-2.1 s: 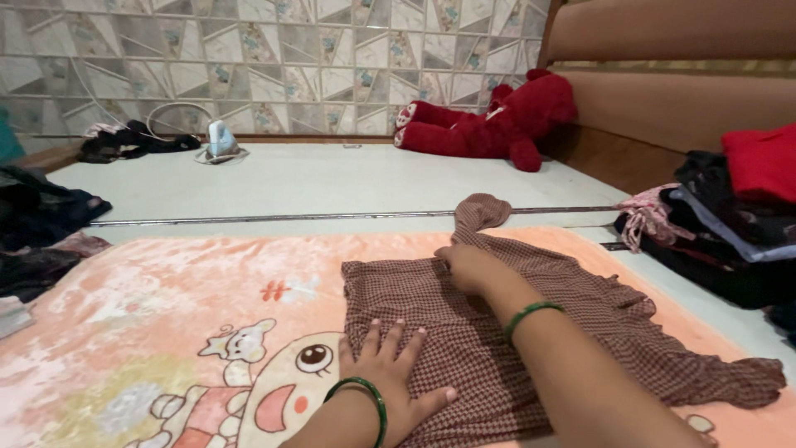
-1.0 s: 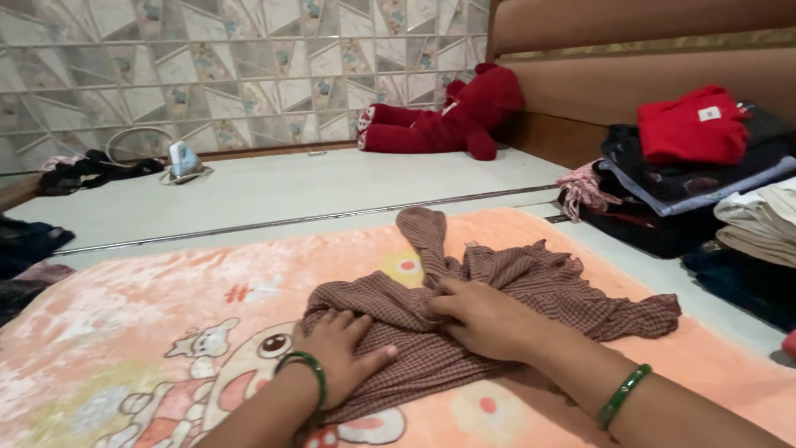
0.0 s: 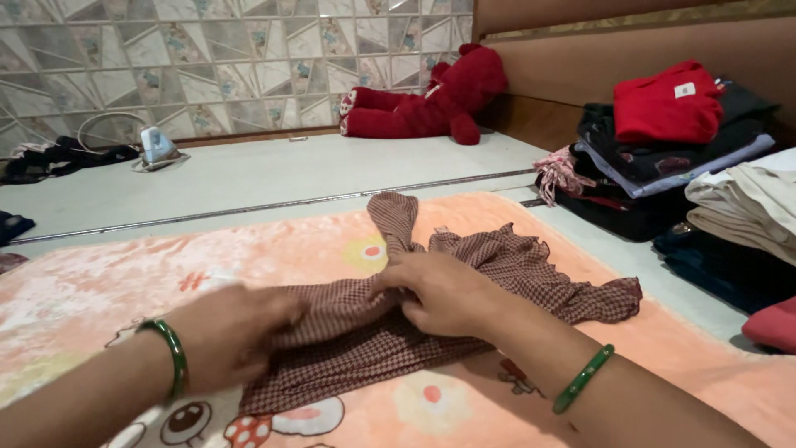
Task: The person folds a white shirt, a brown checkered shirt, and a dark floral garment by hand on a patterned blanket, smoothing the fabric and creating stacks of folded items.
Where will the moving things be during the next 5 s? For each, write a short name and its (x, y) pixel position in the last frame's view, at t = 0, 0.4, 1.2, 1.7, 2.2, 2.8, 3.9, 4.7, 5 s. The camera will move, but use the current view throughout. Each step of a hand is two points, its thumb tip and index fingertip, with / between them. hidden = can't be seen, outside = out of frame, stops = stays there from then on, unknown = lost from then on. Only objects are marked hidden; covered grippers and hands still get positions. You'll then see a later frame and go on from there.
brown checkered shirt: (398, 324) (412, 314) (471, 319) (456, 308) (463, 316) (462, 310) (414, 299) (422, 316) (406, 324)
left hand: (270, 350)/(283, 333) (374, 250)/(352, 256) (527, 259)/(537, 248) (435, 306)/(431, 271) (447, 317)/(439, 278) (446, 317)/(439, 281) (551, 300)/(513, 301) (365, 191)/(371, 211) (279, 287)/(262, 246)
right hand: (407, 305)/(378, 290) (443, 277)/(414, 271) (547, 190)/(509, 228) (571, 257)/(547, 242) (523, 255)/(559, 265) (560, 294)/(581, 295) (591, 231)/(599, 226) (565, 211)/(572, 205) (519, 256)/(516, 245)

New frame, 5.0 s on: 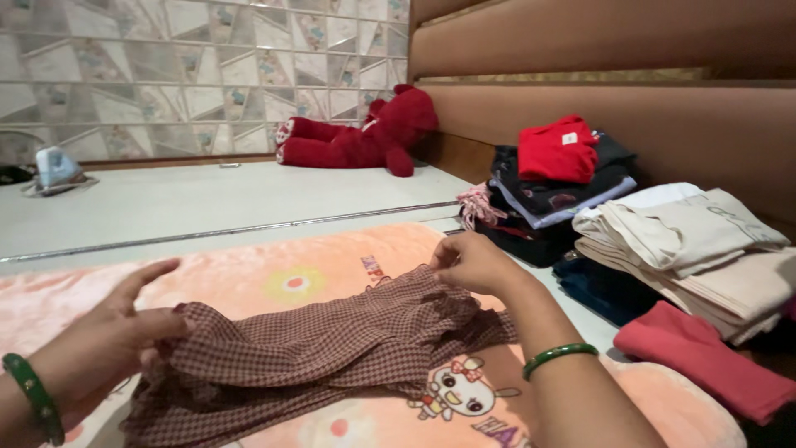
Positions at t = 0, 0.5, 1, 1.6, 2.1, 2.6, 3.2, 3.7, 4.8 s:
brown checkered shirt: (330, 355) (313, 351) (304, 355) (301, 350) (305, 340) (282, 347) (359, 315) (366, 322) (305, 364)
left hand: (186, 325)/(169, 280) (150, 351)/(163, 312) (44, 287)/(72, 291) (53, 314)/(76, 328) (12, 326)/(35, 340) (17, 322)/outside (199, 317)/(222, 276) (211, 395)/(193, 359) (226, 390)/(233, 329)
right hand: (440, 279)/(437, 269) (450, 320)/(446, 312) (456, 316)/(448, 303) (402, 288)/(398, 262) (413, 291)/(408, 275) (308, 369)/(294, 355) (291, 309)/(295, 306) (277, 330)/(278, 311) (297, 342)/(309, 304)

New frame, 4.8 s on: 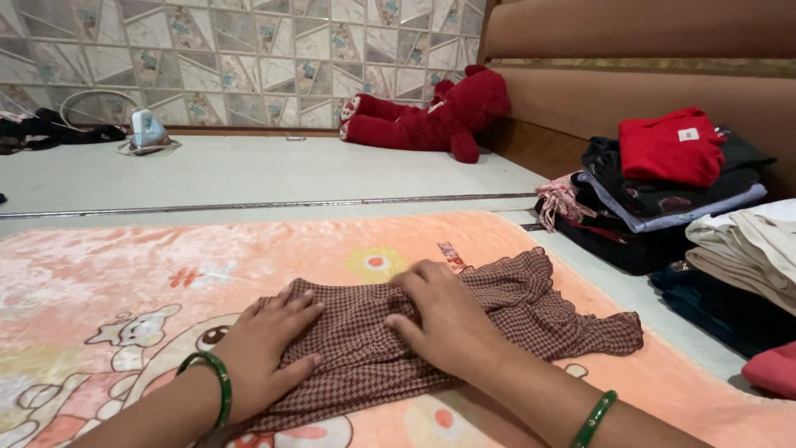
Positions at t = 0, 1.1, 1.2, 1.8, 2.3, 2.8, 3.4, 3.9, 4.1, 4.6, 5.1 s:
brown checkered shirt: (392, 346) (437, 306) (447, 308) (455, 334) (480, 324) (518, 308) (510, 325) (512, 290) (515, 281) (489, 276) (502, 274)
left hand: (317, 360)/(320, 302) (293, 336)/(238, 351) (290, 340)/(244, 353) (440, 256)/(434, 255) (451, 253)/(455, 244) (480, 318)/(459, 279) (476, 314)/(459, 337) (485, 276)/(494, 291) (472, 258)/(473, 253) (443, 235)/(458, 251) (458, 250)/(461, 258)
right hand: (389, 323)/(398, 287) (376, 366)/(366, 313) (376, 367)/(366, 314) (483, 211)/(456, 246) (496, 277)/(488, 274) (555, 279)/(554, 257) (488, 304)/(490, 275) (495, 310)/(487, 302) (516, 258)/(508, 254) (546, 209)/(514, 211) (553, 256)/(526, 234)

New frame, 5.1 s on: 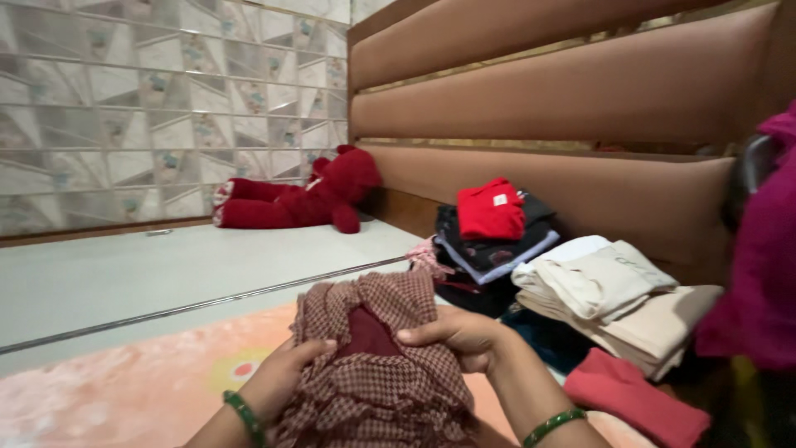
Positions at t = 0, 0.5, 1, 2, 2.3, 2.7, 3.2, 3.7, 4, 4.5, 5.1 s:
brown checkered shirt: (371, 355) (544, 253) (580, 275) hidden hidden hidden hidden hidden hidden hidden hidden
dark floral garment: hidden hidden hidden hidden hidden hidden outside (116, 406) (93, 441) outside outside
left hand: (327, 339)/(336, 342) (458, 249)/(436, 228) (524, 355)/(513, 313) outside outside outside unknown
right hand: (407, 332)/(385, 311) (583, 239)/(563, 246) (606, 265)/(619, 273) outside/(327, 447) outside unknown

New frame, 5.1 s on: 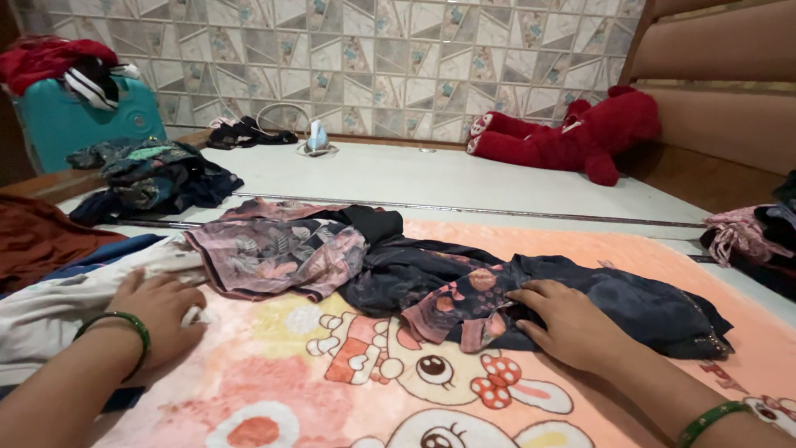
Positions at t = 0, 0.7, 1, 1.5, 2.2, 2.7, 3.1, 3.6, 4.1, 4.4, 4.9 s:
dark floral garment: (417, 280) (417, 280) (417, 280) (417, 280) (417, 280) (421, 280) (425, 284) (411, 289) (417, 315) (428, 316) (436, 318)
white shirt: (75, 311) (24, 288) (11, 292) (28, 306) (110, 233) (201, 218) stops
left hand: (204, 325)/(201, 307) (110, 332)/(96, 281) (133, 317)/(114, 277) (177, 307)/(177, 283) (106, 301)/(108, 260) (322, 292)/(318, 245) (323, 297)/(327, 294) (176, 231)/(174, 229) (234, 226)/(219, 218) (333, 268)/(325, 238) (357, 300)/(360, 288)
right hand: (521, 326)/(510, 294) (519, 323)/(511, 295) (518, 324)/(509, 296) (519, 327)/(509, 299) (522, 322)/(511, 298) (565, 326)/(537, 284) (600, 326)/(589, 298) (634, 299)/(635, 296) (612, 293)/(610, 298) (581, 320)/(591, 304) (620, 319)/(636, 290)

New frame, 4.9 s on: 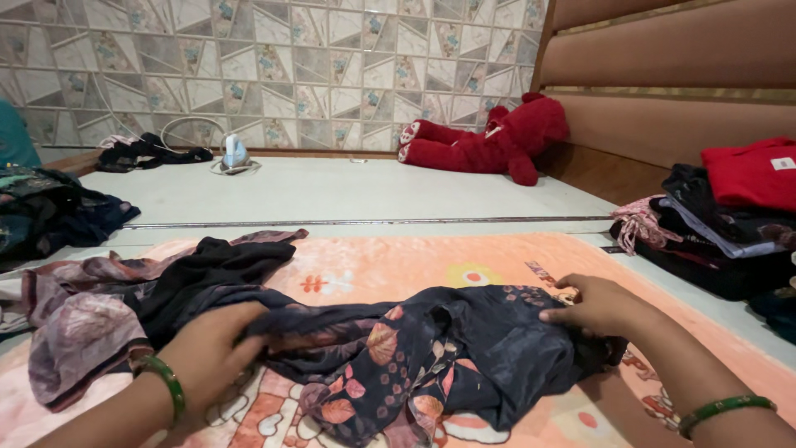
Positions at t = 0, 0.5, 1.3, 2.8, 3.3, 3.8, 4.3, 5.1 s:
dark floral garment: (361, 342) (347, 343) (344, 350) (357, 342) (358, 342) (353, 343) (355, 326) (353, 347)
left hand: (263, 338)/(269, 323) (169, 247)/(180, 248) (226, 306)/(208, 289) (219, 313)/(208, 294) (227, 315)/(214, 298) (226, 317)/(217, 300) (213, 262)/(217, 246) (219, 261)/(232, 265)
right hand: (543, 318)/(556, 285) (545, 341)/(537, 327) (592, 285)/(584, 273) (623, 276)/(623, 274) (471, 319)/(456, 289) (496, 261)/(483, 259) (519, 260)/(535, 208) (523, 312)/(520, 291)

